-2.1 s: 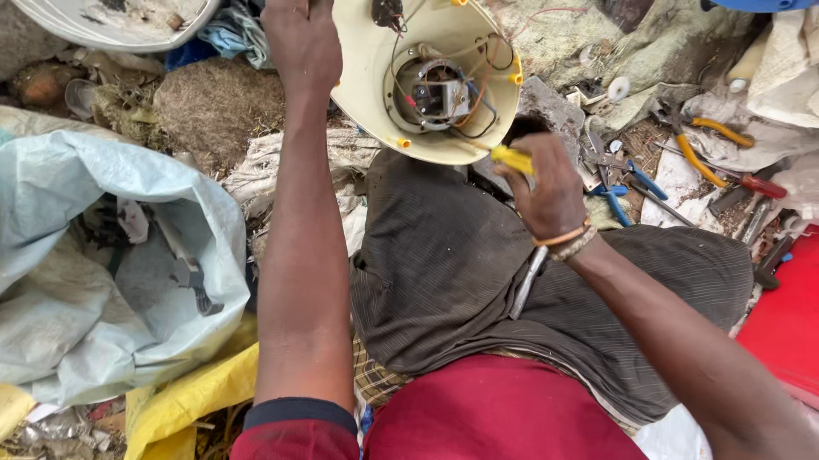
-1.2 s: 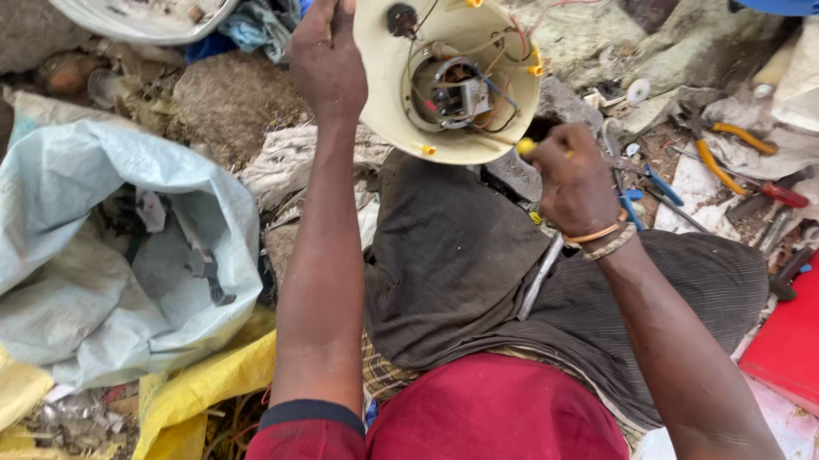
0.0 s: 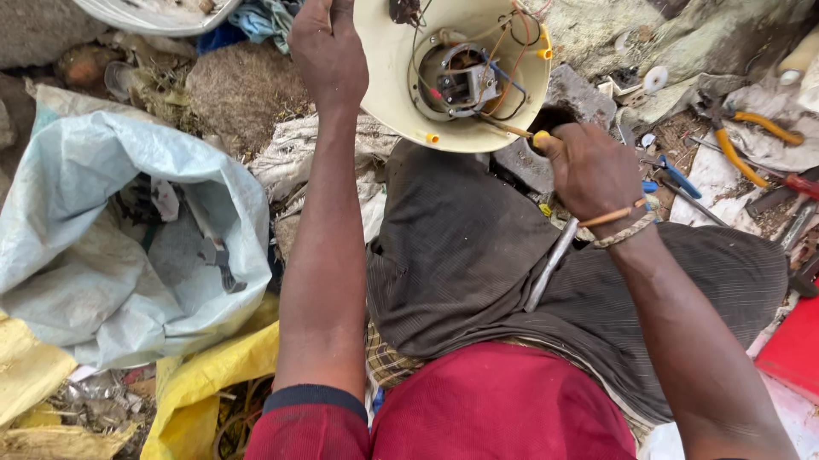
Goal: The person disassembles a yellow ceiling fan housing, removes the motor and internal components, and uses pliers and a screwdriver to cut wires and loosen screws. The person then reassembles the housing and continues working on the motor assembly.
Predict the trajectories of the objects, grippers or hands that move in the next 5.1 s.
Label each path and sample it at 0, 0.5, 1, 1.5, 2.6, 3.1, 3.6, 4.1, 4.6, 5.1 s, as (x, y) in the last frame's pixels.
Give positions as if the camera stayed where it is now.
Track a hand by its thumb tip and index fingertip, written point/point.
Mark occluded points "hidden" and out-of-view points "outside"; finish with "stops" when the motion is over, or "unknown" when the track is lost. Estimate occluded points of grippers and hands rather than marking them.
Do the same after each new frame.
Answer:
cream plastic housing: (450, 70) (450, 66) (492, 96) (494, 103) (495, 111) stops
yellow-handled screwdriver: (535, 138) (554, 136) (619, 186) (561, 187) (545, 159) (545, 155) (547, 135) (555, 121) (552, 124) (550, 129)
motor with yellow cap: (461, 79) (462, 81) (485, 79) (494, 71) (498, 75) stops
left hand: outside outside (430, 154)/(413, 144) (487, 45)/(463, 17) (493, 68)/(457, 38) (491, 67)/(457, 37) (494, 62)/(456, 34) stops
right hand: (540, 149)/(550, 134) (567, 139)/(576, 130) (648, 197)/(652, 199) (579, 205)/(584, 195) (560, 169)/(563, 161) (559, 161)/(560, 157) (554, 136)/(552, 136) (579, 108)/(594, 109) (565, 124)/(583, 120) (574, 132)/(581, 134)

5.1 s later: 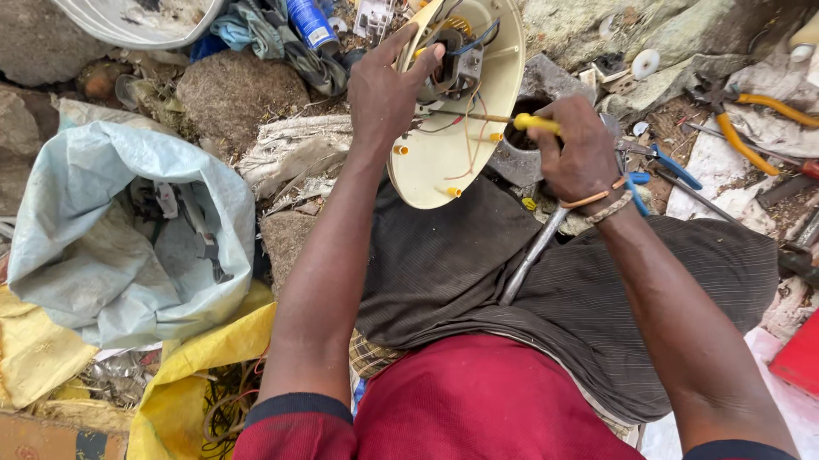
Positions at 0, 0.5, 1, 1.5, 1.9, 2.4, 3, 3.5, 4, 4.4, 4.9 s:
cream plastic housing: (458, 100) (458, 103) (459, 102) (458, 97) (459, 100) (458, 101) (457, 101) (458, 102) (445, 96) (431, 92) (460, 120)
yellow-handled screwdriver: (512, 120) (509, 117) (507, 114) (508, 121) (503, 121) (501, 121) (497, 115) (505, 123) (652, 178) stops
motor with yellow cap: (457, 64) (458, 65) (459, 62) (458, 61) (459, 64) (459, 63) (458, 61) (458, 63) (442, 68) (439, 69) (490, 94)
left hand: (443, 52)/(408, 25) (442, 55)/(409, 29) (445, 55)/(411, 30) (446, 54)/(413, 27) (444, 53)/(413, 27) (445, 54)/(414, 31) (445, 48)/(413, 20) (444, 51)/(412, 25) (397, 161)/(377, 122) (337, 119)/(336, 83) (355, 128)/(353, 112)
right hand: (535, 123)/(544, 124) (530, 115)/(542, 115) (528, 113)/(545, 109) (525, 130)/(545, 116) (530, 123)/(538, 124) (527, 115)/(539, 119) (527, 124)/(540, 105) (544, 130)/(540, 130) (579, 177)/(611, 147) (524, 41)/(528, 61) (585, 79)/(588, 77)

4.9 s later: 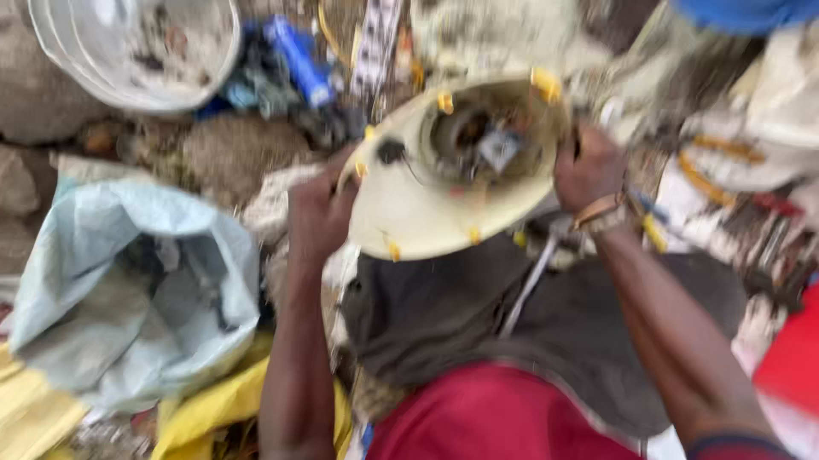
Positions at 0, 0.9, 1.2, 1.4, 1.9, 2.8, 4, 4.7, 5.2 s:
cream plastic housing: (457, 166) (437, 148) (445, 147) (440, 146) (428, 139) (429, 136) (426, 139) (429, 144) (434, 143)
yellow-handled screwdriver: (648, 224) (631, 191) (634, 198) (621, 197) (588, 195) (472, 134) (463, 121) (453, 119) (468, 118)
motor with yellow cap: (484, 143) (446, 125) (450, 129) (449, 130) (440, 129) (431, 127) (432, 130) (441, 127) (440, 129)
left hand: (360, 177)/(358, 162) (386, 157)/(366, 115) (409, 131)/(395, 85) (403, 121)/(396, 75) (380, 105)/(393, 65) (372, 109)/(389, 66) (373, 110)/(389, 64) (384, 119)/(400, 75) (386, 121)/(403, 73)
right hand: (566, 128)/(568, 126) (632, 212)/(643, 208) (628, 217)/(649, 216) (626, 216)/(634, 197) (573, 220)/(581, 181) (489, 135)/(487, 124) (486, 121)/(505, 124) (464, 126)/(472, 133) (468, 115)/(476, 95)

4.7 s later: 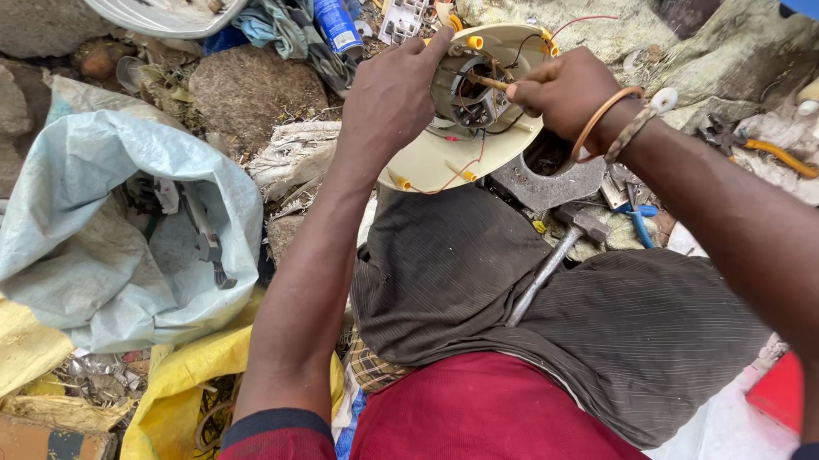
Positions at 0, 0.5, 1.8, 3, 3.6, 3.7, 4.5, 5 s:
cream plastic housing: (463, 112) (469, 112) (462, 105) (461, 105) (462, 105) (461, 105) (463, 105) (451, 100)
yellow-handled screwdriver: (504, 87) (516, 81) (522, 77) (520, 84) (527, 76) (522, 79) (526, 71) (597, 110)
left hand: (416, 77)/(441, 27) (418, 80)/(446, 24) (404, 70)/(433, 15) (401, 68)/(430, 16) (403, 67)/(432, 16) (404, 67)/(432, 20) (399, 66)/(434, 8) (388, 59)/(417, 12)
right hand: (506, 96)/(512, 105) (513, 84)/(525, 62) (529, 85)/(555, 79) (522, 98)/(550, 73) (538, 87)/(553, 85) (527, 90)/(549, 78) (543, 79)/(561, 56) (626, 132)/(634, 114)

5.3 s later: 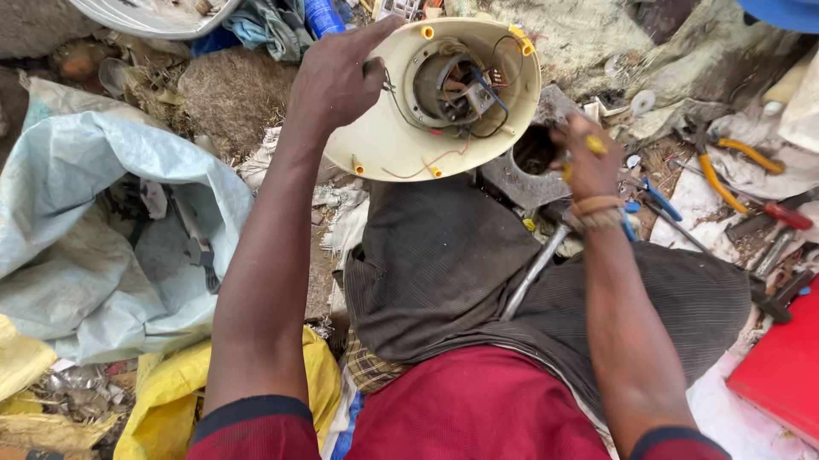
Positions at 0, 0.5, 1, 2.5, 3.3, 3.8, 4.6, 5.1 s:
cream plastic housing: (435, 100) (422, 107) (438, 132) (489, 194) (511, 179) (537, 162) (535, 163) (174, 216)
yellow-handled screwdriver: (591, 143) (557, 83) (575, 120) (592, 224) (596, 202) (646, 188) (663, 190) (653, 174)
motor with yellow cap: (463, 92) (452, 93) (464, 111) (475, 67) stops
thin wire piece: hidden hidden hidden (556, 231) (530, 222) (220, 414) hidden hidden
left hand: (376, 66)/(393, 19) (313, 135)/(312, 117) (332, 137)/(324, 120) (508, 210)/(510, 202) (524, 249)/(528, 237) (243, 426)/(232, 402) (516, 232)/(526, 223) (101, 289)/(103, 252)
right hand: (569, 122)/(568, 117) (539, 100)/(548, 103) (553, 135)/(565, 140) (586, 237)/(587, 241) (605, 218)/(632, 188) (624, 206)/(666, 174) (645, 200)/(652, 197) (616, 196)/(622, 190)

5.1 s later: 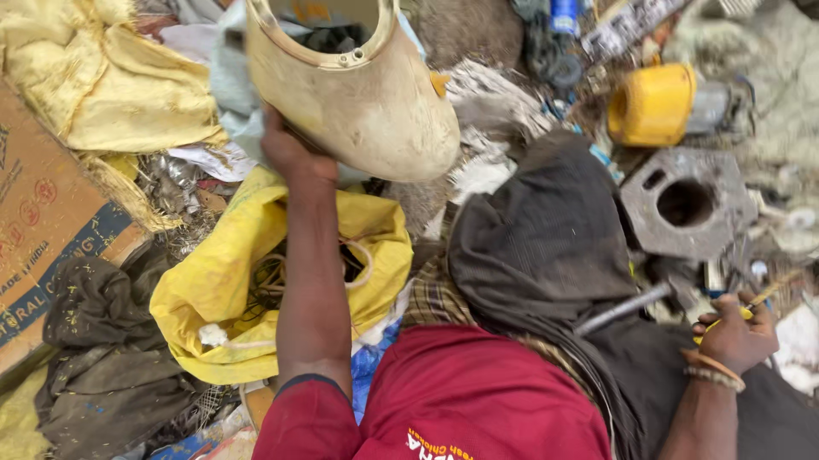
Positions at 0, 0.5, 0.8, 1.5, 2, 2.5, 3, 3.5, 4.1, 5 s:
cream plastic housing: (352, 83) (371, 89) (369, 92) (621, 156) outside hidden hidden hidden hidden hidden
yellow-handled screwdriver: (749, 307) (516, 163) (464, 145) (807, 387) stops
left hand: (267, 102)/(286, 77) (288, 114)/(306, 91) (288, 115)/(306, 94) (529, 134)/(560, 130) (563, 181)/(575, 184) (584, 187)/(590, 192) (512, 212)/(523, 227) (483, 139)/(500, 146) (658, 139)/(676, 110) (684, 155)/(690, 149)
right hand: (725, 292)/(734, 290) (502, 166)/(499, 167) (478, 179)/(484, 138) (745, 326)/(732, 287) outside outside outside outside (714, 361)/(698, 339) (696, 337)/(682, 319)

